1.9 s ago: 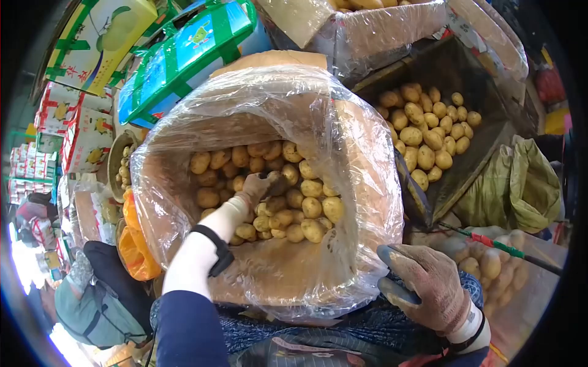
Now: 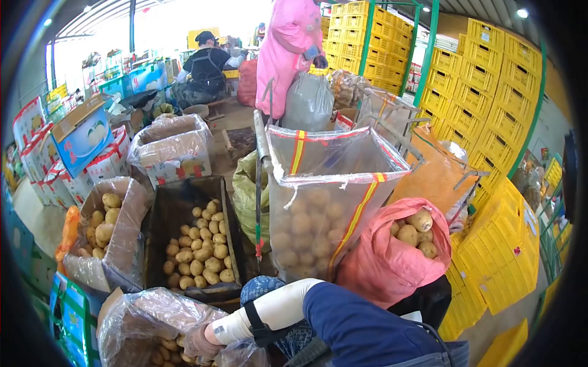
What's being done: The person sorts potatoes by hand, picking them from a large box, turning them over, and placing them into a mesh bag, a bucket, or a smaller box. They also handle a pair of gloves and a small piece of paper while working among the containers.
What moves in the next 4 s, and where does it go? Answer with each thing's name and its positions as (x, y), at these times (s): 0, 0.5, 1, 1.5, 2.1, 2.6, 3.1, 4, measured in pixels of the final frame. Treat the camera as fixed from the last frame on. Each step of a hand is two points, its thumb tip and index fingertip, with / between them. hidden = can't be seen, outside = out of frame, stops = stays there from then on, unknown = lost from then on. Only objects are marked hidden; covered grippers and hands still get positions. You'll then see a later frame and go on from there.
round yellow potato: hidden hidden hidden hidden hidden (184, 365) outside outside

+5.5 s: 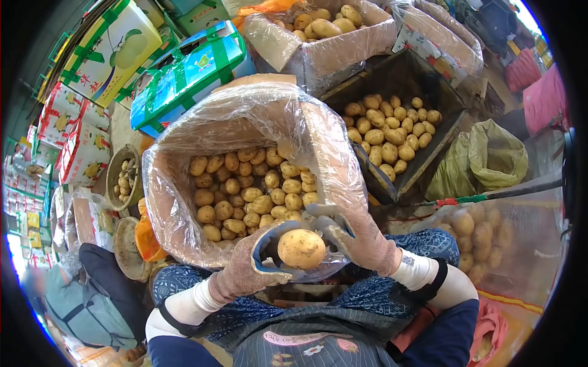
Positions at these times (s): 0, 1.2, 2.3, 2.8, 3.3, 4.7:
round yellow potato: (301, 249) (303, 254) (287, 243) (284, 249) (296, 260) hidden
left hand: (301, 280)/(291, 223) (300, 278)/(290, 228) (290, 271)/(280, 225) (285, 275)/(270, 227) (298, 284)/(285, 240) (274, 213)/(278, 200)
right hand: (322, 230)/(315, 210) (317, 249)/(304, 233) (304, 266)/(296, 212) (298, 276)/(286, 223) (300, 274)/(295, 235) (364, 188)/(364, 170)

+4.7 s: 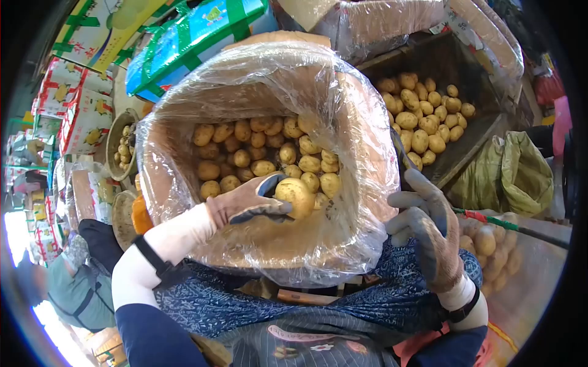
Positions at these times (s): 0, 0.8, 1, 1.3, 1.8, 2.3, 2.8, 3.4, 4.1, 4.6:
oval potato with dirt patches: (294, 197) (316, 259) (313, 260) (315, 257) (204, 255) hidden hidden hidden hidden hidden
round yellow potato: hidden hidden hidden hidden hidden hidden hidden (308, 183) (316, 265) (324, 256)
left hand: (293, 210)/(297, 190) (300, 295)/(313, 229) (303, 290)/(311, 225) (306, 286)/(313, 225) (198, 296)/(191, 224) (136, 245)/(123, 220) (319, 193)/(314, 177) (305, 197)/(306, 167) (313, 303)/(317, 237) (319, 298)/(312, 222)
right hand: (417, 211)/(412, 178) (358, 262)/(345, 236) (357, 271)/(346, 249) (357, 279)/(343, 258) (334, 285)/(322, 262) (340, 290)/(327, 265) (356, 306)/(347, 264) (352, 299)/(343, 269) (348, 264)/(330, 248) (339, 282)/(338, 221)

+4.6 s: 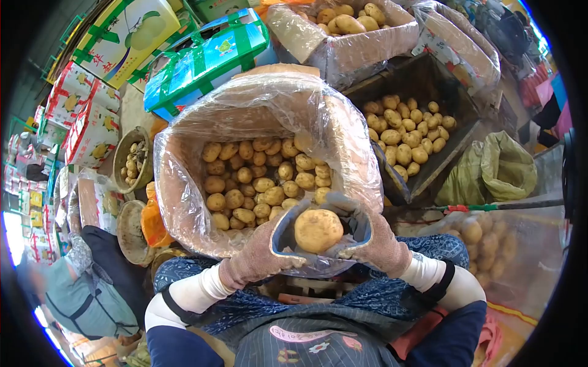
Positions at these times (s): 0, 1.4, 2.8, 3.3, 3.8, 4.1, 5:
round yellow potato: (318, 230) (418, 151) hidden hidden hidden hidden hidden
large oval yellow potato: (322, 195) (322, 195) (294, 213) (305, 212) (306, 215) (308, 217) (320, 231)
left hand: (316, 267)/(307, 206) (282, 197)/(283, 187) (280, 209)/(300, 208) (285, 203)/(310, 207) (289, 209)/(309, 213) (295, 212)/(310, 211) (304, 236)/(306, 220)
right hand: (331, 250)/(328, 204) (436, 164)/(415, 161) (365, 203)/(351, 186) (360, 193)/(340, 196) (343, 212)/(331, 207) (330, 232)/(328, 204) (328, 249)/(323, 207)

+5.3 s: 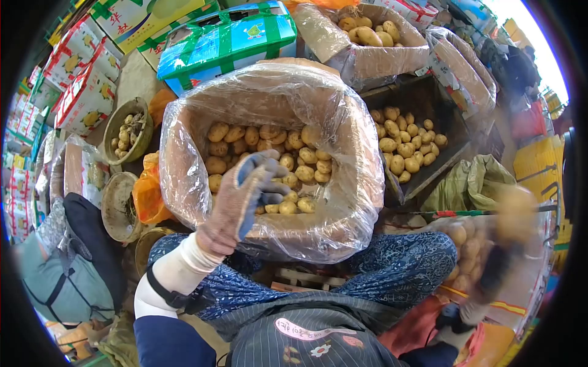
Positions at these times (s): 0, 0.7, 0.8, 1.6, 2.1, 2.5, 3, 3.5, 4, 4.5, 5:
yellow potato with dark spots: hidden hidden hidden (304, 192) (326, 219) (321, 219) (329, 219) (324, 227) (328, 231) (321, 230) (371, 213)
left hand: (271, 162)/(278, 158) (266, 197)/(266, 176) (280, 196)/(271, 186) (298, 175)/(310, 191) (310, 204)/(332, 215) (295, 199)/(331, 209) (328, 251)/(324, 196) (325, 248)/(331, 200) (332, 261)/(328, 209) (325, 258)/(326, 207) (293, 216)/(293, 192)
right hand: (501, 239)/(509, 214) (422, 194)/(432, 164) (403, 200)/(405, 165) (391, 211)/(391, 179) (337, 216)/(341, 198) (352, 218)/(348, 198) (337, 243)/(338, 203) (333, 250)/(335, 208) (329, 256)/(337, 211) (338, 248)/(334, 205) (381, 206)/(364, 207)

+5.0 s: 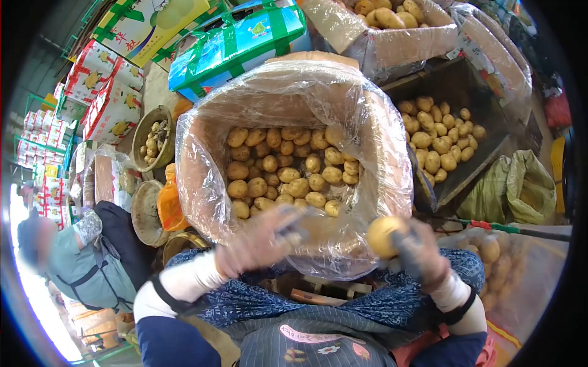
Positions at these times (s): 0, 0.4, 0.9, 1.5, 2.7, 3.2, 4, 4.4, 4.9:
oblong brownish potato: hidden hidden (286, 181) (338, 252) (347, 241) (337, 239) (341, 243) (342, 245) (256, 220)
left hand: (299, 236)/(304, 208) (264, 190)/(262, 183) (277, 199)/(284, 167) (338, 281)/(344, 231) (334, 276)/(331, 203) (332, 276)/(328, 207) (338, 278)/(333, 215) (338, 269)/(338, 219) (262, 256)/(236, 195)
right hand: (397, 232)/(382, 227) (467, 190)/(448, 181) (427, 213)/(417, 192) (340, 261)/(346, 220) (360, 267)/(360, 216) (365, 252)/(371, 209) (367, 235)/(360, 217) (339, 264)/(353, 212) (359, 232)/(351, 214)

